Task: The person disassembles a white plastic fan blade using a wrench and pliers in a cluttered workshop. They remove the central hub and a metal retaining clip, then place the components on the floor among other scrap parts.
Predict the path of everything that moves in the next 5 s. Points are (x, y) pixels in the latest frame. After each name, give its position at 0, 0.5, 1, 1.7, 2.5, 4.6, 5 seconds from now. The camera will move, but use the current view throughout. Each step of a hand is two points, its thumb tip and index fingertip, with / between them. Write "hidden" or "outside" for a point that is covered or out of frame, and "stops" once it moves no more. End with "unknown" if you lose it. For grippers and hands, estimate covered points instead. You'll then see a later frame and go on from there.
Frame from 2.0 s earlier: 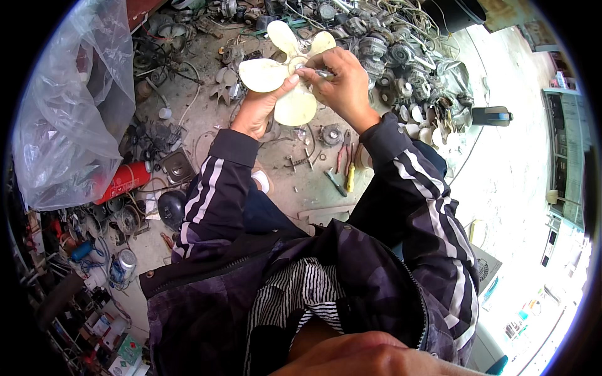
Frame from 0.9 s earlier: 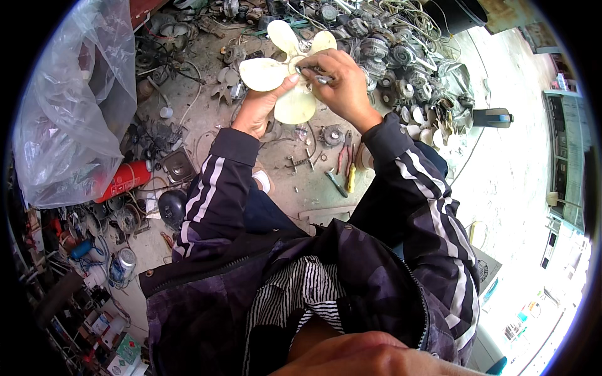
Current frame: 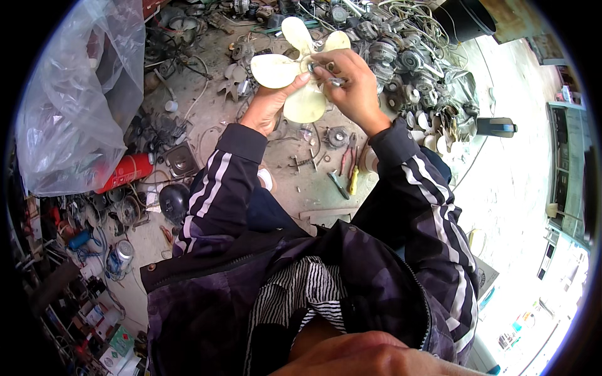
cream plastic fan blade: (307, 65) (306, 64) (302, 61) (303, 54) (383, 33) hidden hidden
small steel wrench: (331, 78) (333, 78) (361, 54) (392, 56) hidden hidden hidden
round grey metal fan motor: hidden hidden hidden hidden (301, 58) (320, 85) (349, 105)
left hand: (307, 77)/(304, 67) (307, 75)/(305, 65) (296, 69)/(297, 59) (291, 64)/(300, 56) (281, 61)/(308, 52) (314, 75)/(296, 69) (300, 66)/(275, 58)
right hand: (319, 72)/(319, 64) (320, 72)/(319, 60) (367, 41)/(356, 38) (359, 55)/(357, 56) (398, 52)/(391, 53) (328, 93)/(328, 103) (355, 102)/(354, 115)

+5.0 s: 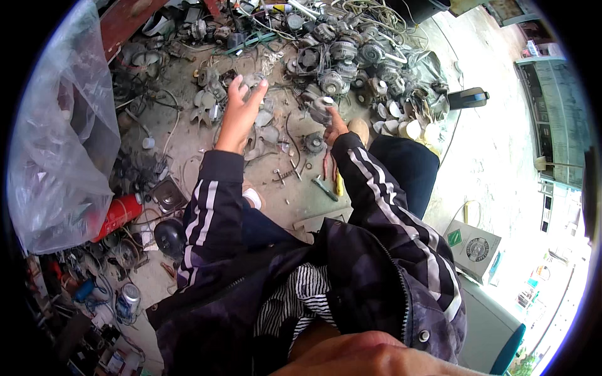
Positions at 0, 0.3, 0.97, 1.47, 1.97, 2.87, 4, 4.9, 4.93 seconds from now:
round grey metal fan motor: (321, 109) (377, 86) hidden hidden hidden hidden hidden hidden hidden
translucent white fan blade with motor: (262, 134) (262, 134) (262, 134) (262, 134) (262, 134) (262, 134) (258, 117) (267, 42) (264, 46)
left hand: (265, 83)/(240, 79) (258, 82)/(239, 78) (245, 78)/(231, 75) (222, 77)/(216, 72) (196, 72)/(200, 66) (122, 117)/(125, 111) (135, 100)/(140, 98) (222, 68)/(226, 63) (225, 68)/(229, 64)
right hand: (326, 105)/(328, 118) (375, 79)/(369, 78) (349, 80)/(349, 82) (324, 83)/(321, 86) outside (288, 116)/(289, 123) (269, 106)/(279, 104) outside outside

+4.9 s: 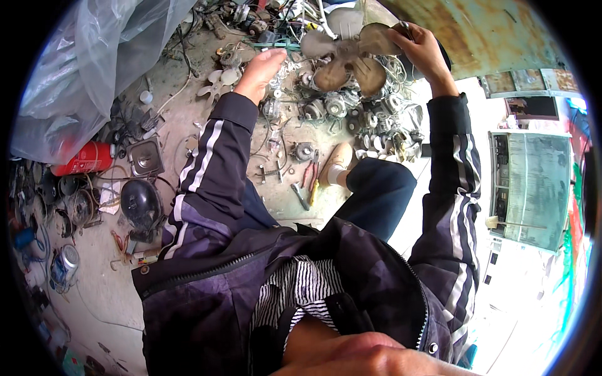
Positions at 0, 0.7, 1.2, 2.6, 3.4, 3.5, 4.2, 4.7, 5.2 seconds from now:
small steel wrench: (406, 30) (410, 38) (393, 39) (340, 73) (337, 76) (332, 76) (325, 79) (323, 79) (321, 85)
translucent white fan blade with motor: (346, 51) (372, 79) (364, 83) (328, 53) (320, 63) (321, 62) (315, 61) (315, 61) (320, 63)
left hand: (286, 51)/(287, 50) (325, 66)/(346, 74) (328, 72)/(344, 74) (305, 68)/(310, 64) (311, 73)/(305, 68) (312, 73)/(305, 68) (308, 74)/(302, 68) (308, 75)/(301, 69) (314, 78)/(304, 73)
right hand: (390, 34)/(391, 35) (401, 41)/(392, 42) (389, 45)/(385, 46) (351, 81)/(340, 89) (349, 80)/(334, 87) (346, 82)/(328, 89) (334, 89)/(325, 94) (331, 90)/(321, 96) (324, 93)/(315, 105)

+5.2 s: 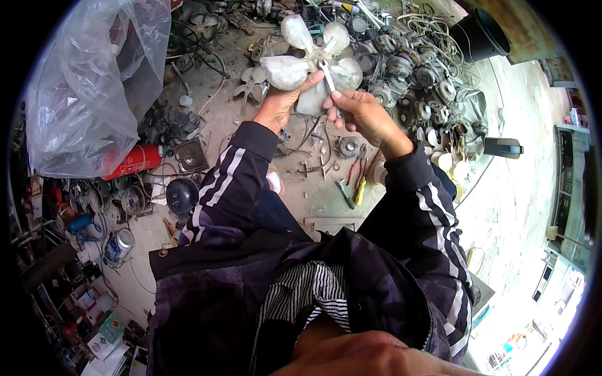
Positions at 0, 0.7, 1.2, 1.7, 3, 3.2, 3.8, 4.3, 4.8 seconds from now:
small steel wrench: (330, 83) (331, 80) (344, 98) (331, 83) (328, 81) (328, 83) (353, 79) (333, 80) (333, 82)
translucent white fan blade with motor: (318, 59) (315, 64) (318, 95) (309, 61) (311, 64) (313, 65) (322, 78) (314, 64) (315, 66)
left hand: (320, 76)/(315, 69) (320, 80)/(313, 76) (323, 111)/(309, 86) (312, 73)/(308, 69) (317, 77)/(305, 70) (319, 78)/(306, 71) (325, 94)/(308, 79) (316, 77)/(308, 71) (319, 79)/(309, 72)
right hand: (335, 93)/(326, 108) (342, 93)/(337, 108) (361, 98)/(365, 100) (344, 96)/(333, 102) (340, 93)/(332, 103) (337, 96)/(331, 106) (370, 81)/(370, 84) (347, 92)/(338, 101) (344, 94)/(336, 103)

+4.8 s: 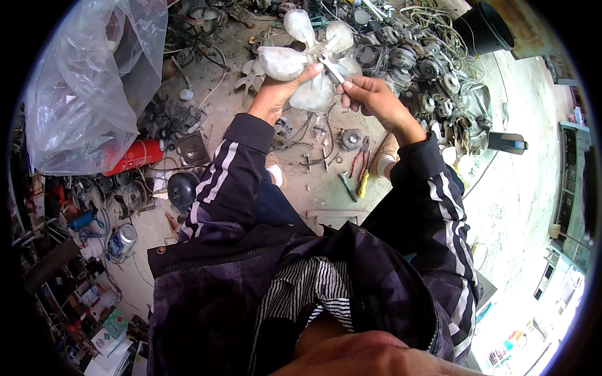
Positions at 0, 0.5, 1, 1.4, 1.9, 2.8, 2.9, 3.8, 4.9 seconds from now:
small steel wrench: (334, 72) (349, 73) (337, 69) (337, 74) (374, 50) (353, 75) stops
translucent white fan blade with motor: (316, 56) (323, 73) (317, 55) (319, 58) (319, 63) (335, 73) stops
left hand: (320, 69)/(310, 63) (326, 87)/(310, 69) (318, 68)/(313, 64) (320, 72)/(314, 66) (321, 74)/(313, 66) (335, 85)/(333, 77) stops
right hand: (345, 84)/(338, 93) (369, 70)/(371, 69) (351, 79)/(343, 89) (347, 85)/(341, 96) (373, 69)/(368, 66) (343, 80)/(352, 76) stops

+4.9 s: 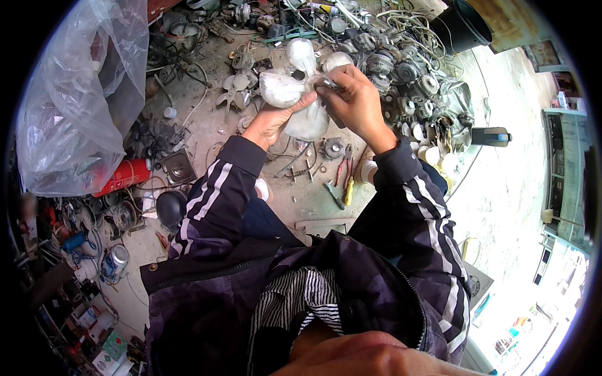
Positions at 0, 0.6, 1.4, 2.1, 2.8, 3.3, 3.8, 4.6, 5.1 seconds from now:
small steel wrench: (328, 84) (330, 80) (329, 81) (332, 78) (330, 78) (327, 83) (332, 77) (371, 64) (370, 72)
translucent white fan blade with motor: (312, 83) (312, 82) (311, 82) (311, 79) (311, 80) (310, 80) (310, 79) (309, 76) (300, 68)
left hand: (312, 97)/(310, 89) (313, 96)/(311, 88) (313, 95)/(310, 86) (311, 94)/(308, 85) (312, 94)/(309, 85) (312, 92)/(310, 84) (309, 92)/(307, 84) (301, 86)/(303, 81) (284, 77)/(301, 76)
right hand: (322, 92)/(326, 83) (323, 90)/(327, 79) (321, 89)/(324, 79) (324, 87)/(330, 80) (322, 88)/(327, 77) (322, 88)/(320, 79) (325, 84)/(328, 76) (360, 61)/(352, 58) (352, 71)/(357, 81)

